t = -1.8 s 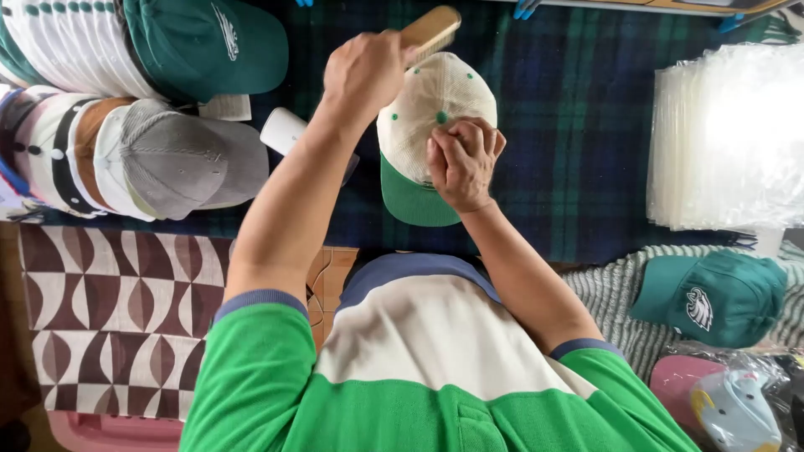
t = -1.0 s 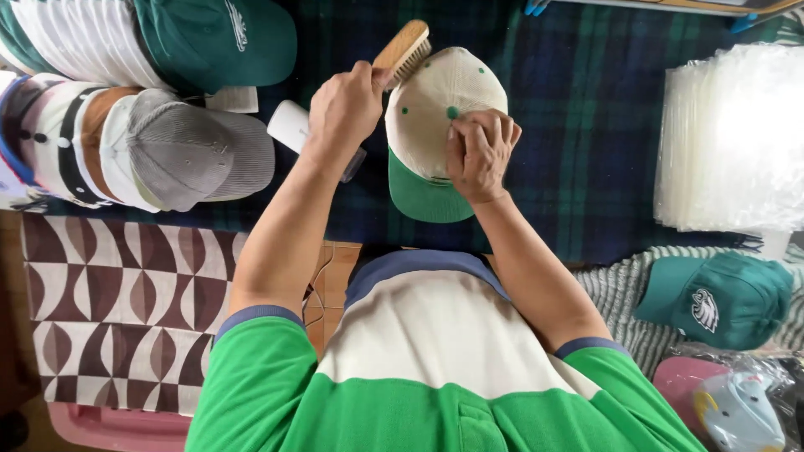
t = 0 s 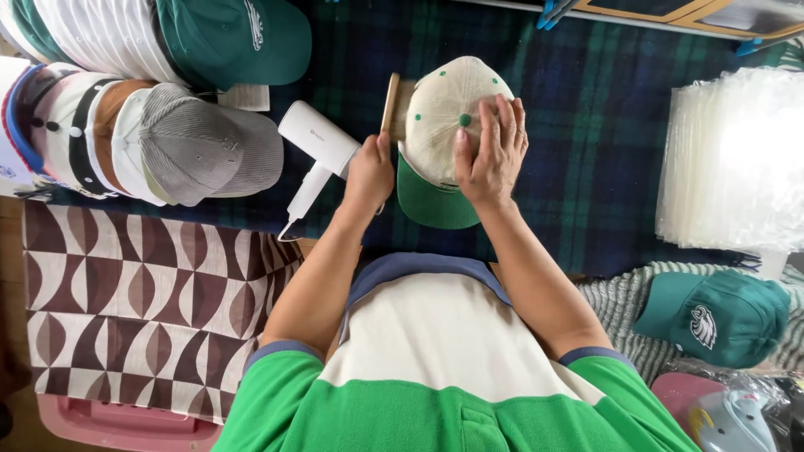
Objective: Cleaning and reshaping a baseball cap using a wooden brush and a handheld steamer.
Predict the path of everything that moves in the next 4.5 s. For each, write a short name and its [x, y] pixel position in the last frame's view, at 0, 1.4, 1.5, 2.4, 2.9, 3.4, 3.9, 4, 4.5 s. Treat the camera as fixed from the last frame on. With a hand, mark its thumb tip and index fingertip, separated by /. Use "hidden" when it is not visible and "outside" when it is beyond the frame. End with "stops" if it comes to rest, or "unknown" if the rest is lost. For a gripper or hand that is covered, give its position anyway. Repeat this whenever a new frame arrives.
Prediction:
wooden brush: [391, 110] [426, 60] [422, 41] [437, 33] [444, 79] [468, 49] [407, 100] [380, 140] [461, 122]
left hand: [385, 136]/[389, 152] [406, 71]/[402, 87] [402, 55]/[398, 68] [420, 55]/[407, 57] [419, 109]/[416, 84] [444, 53]/[440, 73] [398, 139]/[388, 111] [372, 164]/[366, 150] [436, 163]/[437, 135]
right hand: [459, 131]/[481, 103] [459, 132]/[481, 114] [459, 132]/[480, 112] [482, 130]/[485, 114] [496, 85]/[494, 69] [506, 87]/[500, 77] stops

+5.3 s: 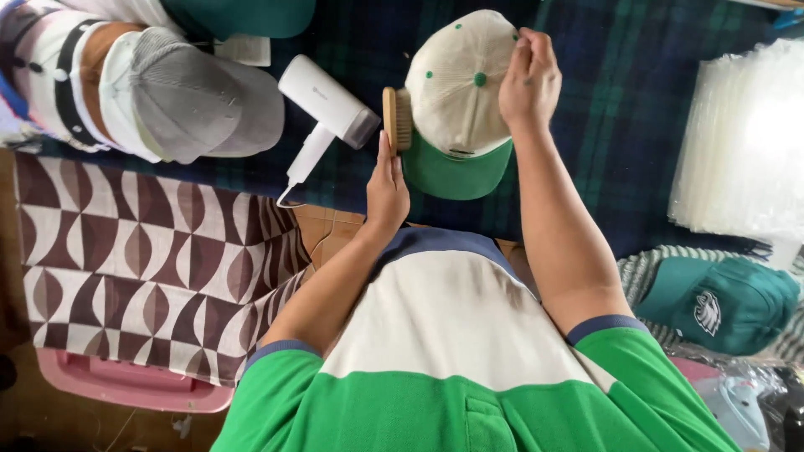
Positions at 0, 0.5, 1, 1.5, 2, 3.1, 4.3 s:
wooden brush: [394, 124] [398, 111] [406, 88] [395, 76] [467, 9] [422, 155] [426, 150]
left hand: [397, 163]/[381, 134] [399, 148]/[389, 123] [397, 135]/[390, 105] [381, 100]/[380, 89] [438, 12]/[428, 42] [424, 181]/[410, 161] [371, 154]/[409, 156]
right hand: [528, 40]/[519, 31] [526, 39]/[520, 29] [525, 45]/[520, 36] [526, 46]/[519, 36] [531, 54]/[522, 55] [437, 194]/[446, 161] [441, 180]/[449, 159]

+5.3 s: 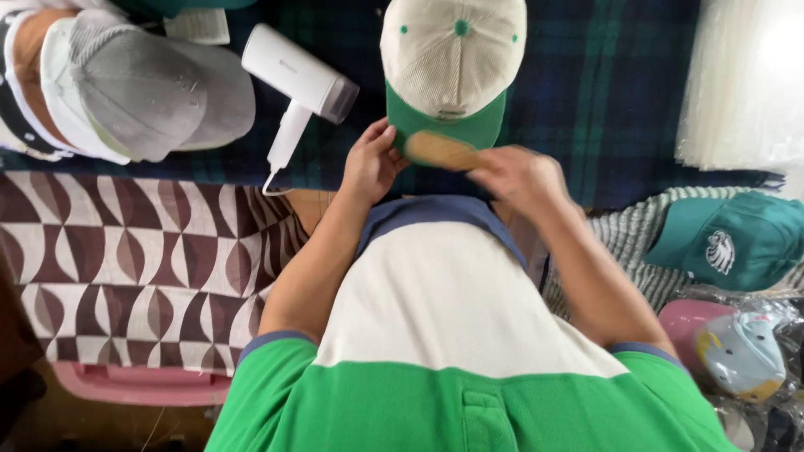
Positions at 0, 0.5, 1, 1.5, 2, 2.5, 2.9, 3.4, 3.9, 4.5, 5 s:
wooden brush: [446, 153] [528, 128] [518, 132] [429, 162] [497, 134] [514, 78] [458, 92] [520, 92] [553, 53] [523, 73] [482, 41]
left hand: [392, 128]/[397, 119] [387, 127]/[389, 119] [393, 137]/[396, 129] [399, 143]/[402, 138] [396, 139]/[399, 136] [395, 134]/[400, 129] [394, 41]/[396, 5] outside [433, 51]/[397, 7] [426, 56]/[398, 11] [427, 58]/[398, 14]
right hand: [474, 172]/[479, 154] [546, 153]/[557, 140] [548, 140]/[551, 144] [460, 175]/[469, 176] [505, 164]/[524, 162] [512, 117]/[501, 134] [477, 127]/[492, 104] [521, 108]/[513, 129] [553, 102]/[546, 96] [531, 93]/[515, 108] [496, 79]/[509, 81]

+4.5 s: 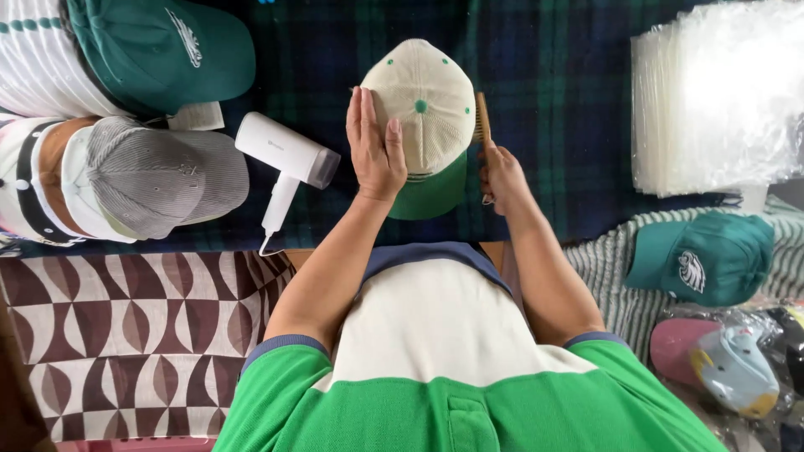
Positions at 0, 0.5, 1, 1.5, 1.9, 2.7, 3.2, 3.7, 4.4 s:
wooden brush: [482, 126] [437, 110] [484, 129] [394, 49] [384, 55] [389, 43] [356, 52] [422, 87] [384, 21]
left hand: [393, 124]/[365, 92] [393, 126]/[364, 95] [391, 122]/[365, 91] [406, 105]/[411, 105] [357, 74]/[338, 85] [363, 50]/[358, 43] [332, 65]/[320, 88] [399, 93]/[365, 119] [362, 36]/[346, 63]
right hand: [491, 141]/[480, 155] [452, 139]/[465, 138] [493, 139]/[481, 158] [412, 139]/[424, 108] [407, 153]/[403, 144] [407, 148]/[403, 144] [408, 148]/[403, 144] [408, 153]/[404, 144] [435, 131]/[427, 125]

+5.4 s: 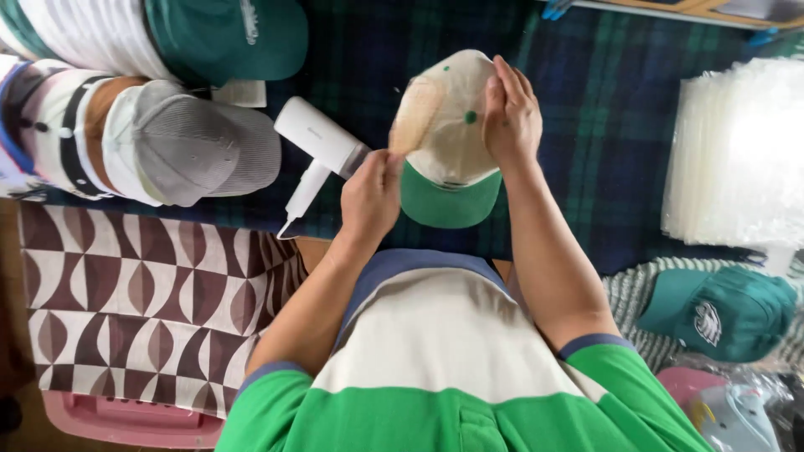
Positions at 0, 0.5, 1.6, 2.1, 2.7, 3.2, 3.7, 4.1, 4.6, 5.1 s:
wooden brush: [413, 121] [391, 121] [389, 133] [378, 156] [442, 150] [403, 201] [583, 177] [551, 161] [562, 174] [562, 174]
left hand: [398, 161]/[396, 163] [380, 158]/[384, 168] [373, 163]/[385, 176] [373, 185]/[386, 200] [384, 183]/[396, 172] [363, 177]/[396, 173] [403, 177]/[401, 165] [393, 161]/[388, 149] [446, 67]/[452, 61] [339, 166]/[319, 136]
right hand: [498, 79]/[498, 58] [505, 78]/[505, 62] [514, 75]/[499, 75] [520, 86]/[524, 77] [458, 188]/[467, 168] [428, 222]/[432, 206] [575, 213]/[588, 200] [534, 174]/[544, 165] [525, 94]/[510, 85] [545, 125]/[542, 113]

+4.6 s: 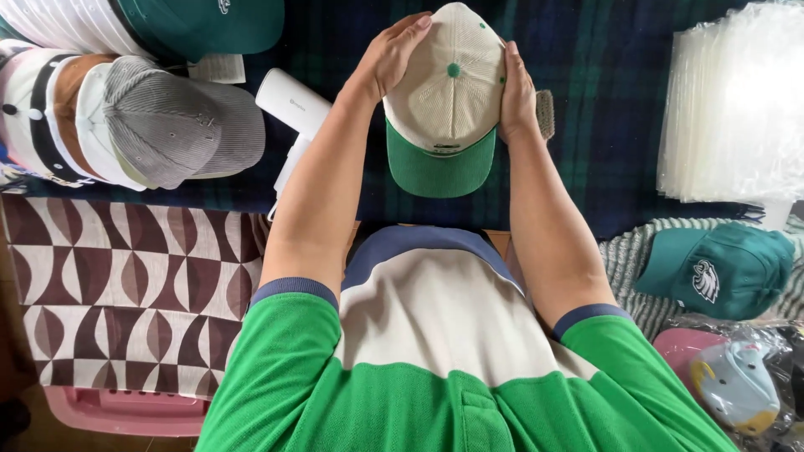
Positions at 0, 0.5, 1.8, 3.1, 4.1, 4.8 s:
white handheld steamer: [293, 107] [305, 110] outside outside outside outside
left hand: [426, 18]/[433, 15] [323, 139]/[300, 107] [445, 29]/outside [433, 13]/[434, 9] outside [447, 2]/outside
right hand: [511, 45]/[496, 40] [533, 77]/[530, 66] [432, 103]/[505, 52] [431, 103]/[510, 55] [435, 106]/[512, 55] [436, 97]/[507, 45]

